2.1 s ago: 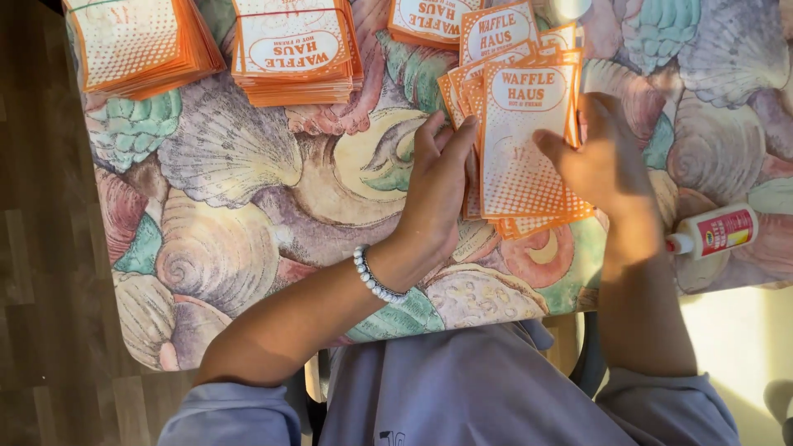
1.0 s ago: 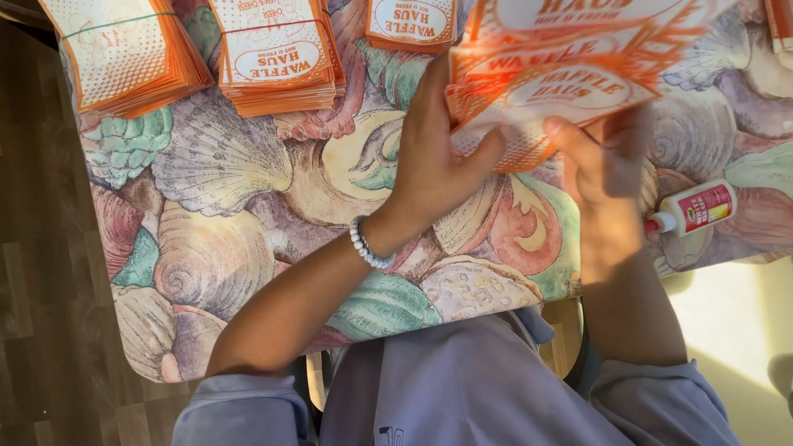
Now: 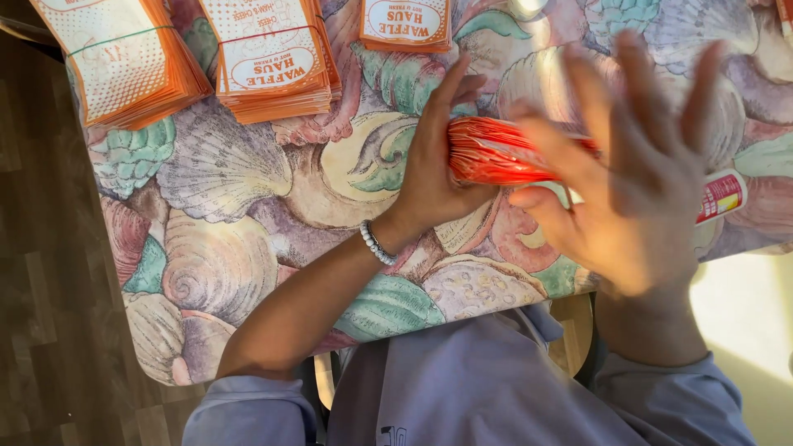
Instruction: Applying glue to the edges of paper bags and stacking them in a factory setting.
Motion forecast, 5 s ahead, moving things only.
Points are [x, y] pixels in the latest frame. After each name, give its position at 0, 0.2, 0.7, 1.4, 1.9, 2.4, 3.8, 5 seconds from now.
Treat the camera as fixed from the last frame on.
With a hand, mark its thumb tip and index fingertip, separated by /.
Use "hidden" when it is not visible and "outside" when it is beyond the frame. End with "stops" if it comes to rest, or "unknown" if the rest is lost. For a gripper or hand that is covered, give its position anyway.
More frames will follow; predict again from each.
loose stack of orange and white Waffle Haus paper bags: [514, 151] [526, 153] [536, 111] [542, 86] [555, 112] [532, 97] [492, 114] [491, 188]
left hand: [512, 171]/[462, 62] [509, 170]/[455, 62] [516, 149]/[469, 58] [513, 152]/[482, 72] [516, 145]/[499, 113] [509, 130]/[495, 110] [459, 116]/[435, 91] [460, 178]/[468, 157]
right hand: [521, 198]/[546, 99] [699, 201]/[700, 45] [713, 91]/[621, 11] [755, 153]/[715, 22] [598, 165]/[614, 71] [529, 157]/[539, 103] [533, 134]/[528, 128] [540, 149]/[540, 139]

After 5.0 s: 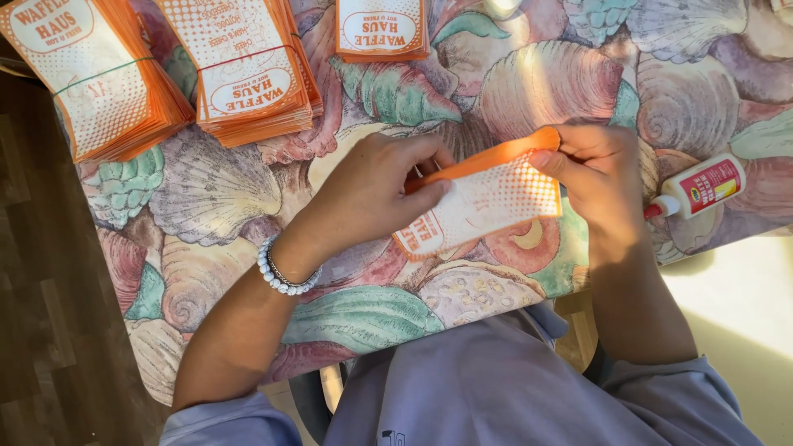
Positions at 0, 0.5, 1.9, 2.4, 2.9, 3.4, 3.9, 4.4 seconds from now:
loose stack of orange and white Waffle Haus paper bags: [481, 196] [484, 194] [580, 156] [621, 109] [513, 141] [539, 104] [510, 50] [439, 127]
rubber-banded bundle of orange and white Waffle Haus paper bags: [382, 21] [382, 21] hidden [436, 70] [434, 114] [431, 145] [438, 157] [483, 91]
left hand: [448, 190]/[454, 168] [444, 204]/[434, 203] unknown
right hand: [529, 153]/[530, 142] [546, 212]/[528, 167] [612, 179]/[632, 167] [646, 149]/[669, 147] [570, 120]/[549, 110] [576, 86]/[556, 46] [575, 27]/[624, 42] [482, 189]/[462, 165]

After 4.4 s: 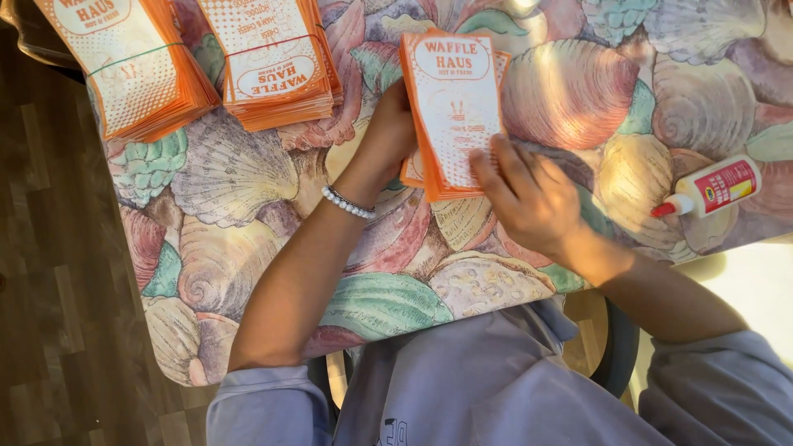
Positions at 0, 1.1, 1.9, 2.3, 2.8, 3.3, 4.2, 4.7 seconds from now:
loose stack of orange and white Waffle Haus paper bags: [455, 114] [436, 131] [489, 52] [482, 73] [489, 78] [529, 68] [488, 99] [486, 77]
rubber-banded bundle of orange and white Waffle Haus paper bags: [498, 81] [500, 101] [440, 125] [398, 79] [403, 86] [436, 93] [420, 53] [404, 65]
left hand: [452, 114]/[444, 90] [439, 118]/[425, 90] [421, 91]/[387, 61] [400, 77]/[393, 73] [435, 130]/[414, 124] [416, 96]/[403, 102] [413, 70]/[412, 81] [428, 98]/[423, 113]
right hand: [495, 176]/[476, 152] [455, 229]/[443, 186] [522, 112]/[536, 132] [509, 121]/[506, 132] [511, 120]/[517, 130] [552, 119]/[558, 117] [540, 115]/[544, 116] [540, 104]/[536, 102]

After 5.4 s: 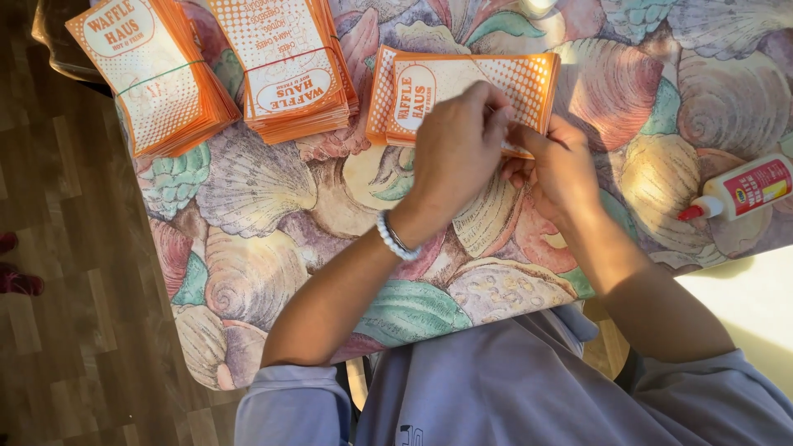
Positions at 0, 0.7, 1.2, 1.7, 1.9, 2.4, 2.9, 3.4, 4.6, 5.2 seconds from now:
loose stack of orange and white Waffle Haus paper bags: [477, 89] [479, 128] [493, 131] [501, 127] [511, 123] [508, 115] [521, 117] [506, 108] [509, 90] [508, 102]
rubber-banded bundle of orange and white Waffle Haus paper bags: [390, 97] [478, 107] [491, 117] [498, 116] [509, 111] [507, 99] [519, 107] [503, 99] [502, 87] [505, 99]
left hand: [509, 111]/[506, 112] [425, 148]/[408, 93] [450, 160]/[416, 86] [463, 169]/[435, 94] [466, 160]/[441, 128] [464, 148]/[444, 106] [477, 150]/[454, 108] [472, 135]/[455, 114] [480, 104]/[468, 83] [478, 109]/[448, 45]
right hand: [510, 130]/[514, 130] [522, 148]/[527, 139] [549, 167]/[568, 69] [452, 185]/[490, 77] [560, 162]/[588, 34] [554, 148]/[559, 120] [460, 174]/[475, 100] [521, 139]/[503, 72] [526, 77]/[539, 39] [503, 118]/[504, 68]

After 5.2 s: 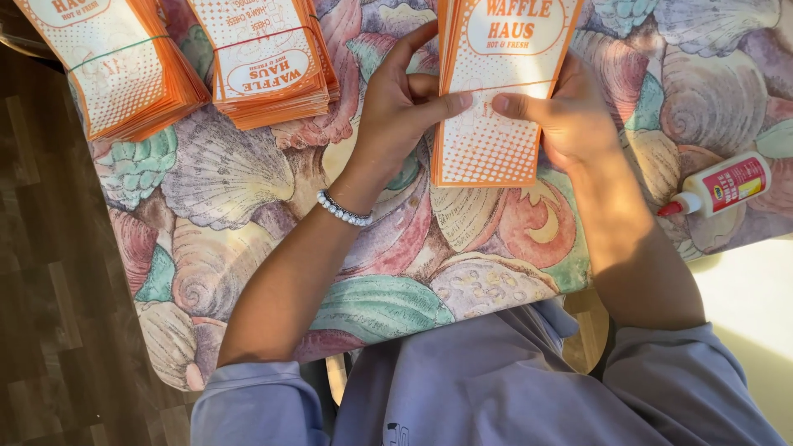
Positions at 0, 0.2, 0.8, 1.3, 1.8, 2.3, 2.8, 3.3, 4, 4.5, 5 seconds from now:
loose stack of orange and white Waffle Haus paper bags: [498, 89] [494, 84] [501, 83] [469, 61] [475, 64] [466, 62] [467, 49] [465, 70] [470, 65] [463, 39] [458, 11]
rubber-banded bundle of orange and white Waffle Haus paper bags: [496, 87] [492, 81] [501, 62] [466, 56] [475, 54] [462, 56] [453, 41] [461, 61] [464, 56] [460, 36] [455, 8]
left hand: [467, 96]/[436, 28] [462, 89]/[430, 33] [473, 101]/[440, 57] [446, 84]/[429, 59] [439, 104]/[423, 59] [438, 107]/[419, 66] [435, 109]/[427, 91] [423, 130]/[423, 90] [433, 83]/[431, 77] [435, 55]/[433, 45] [432, 11]/outside
right hand: [493, 106]/[494, 53] [488, 105]/[490, 55] [483, 116]/[490, 99] [467, 106]/[488, 59] [469, 113]/[487, 81] [471, 119]/[510, 75] [437, 92]/[445, 87] [490, 74]/[491, 84] [493, 73]/[513, 79] [487, 44]/outside [454, 37]/outside

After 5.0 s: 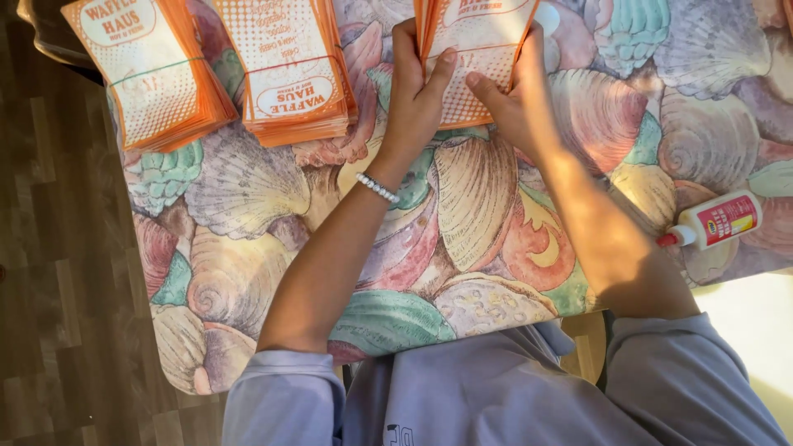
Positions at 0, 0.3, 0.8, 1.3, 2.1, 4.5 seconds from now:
loose stack of orange and white Waffle Haus paper bags: [473, 50] [476, 55] [480, 54] [493, 57] [481, 62] [414, 28]
rubber-banded bundle of orange and white Waffle Haus paper bags: [471, 47] [473, 52] [481, 48] [491, 51] [480, 59] [403, 26]
left hand: [450, 49]/[437, 25] [452, 56]/[436, 35] [460, 63]/[434, 25] [467, 80]/[460, 47] [446, 108]/[442, 63] [414, 23]/outside
right hand: [469, 72]/[502, 20] [476, 85]/[509, 16] [486, 97]/[498, 51] [489, 101]/[502, 53] [495, 95]/[501, 49] [412, 11]/outside

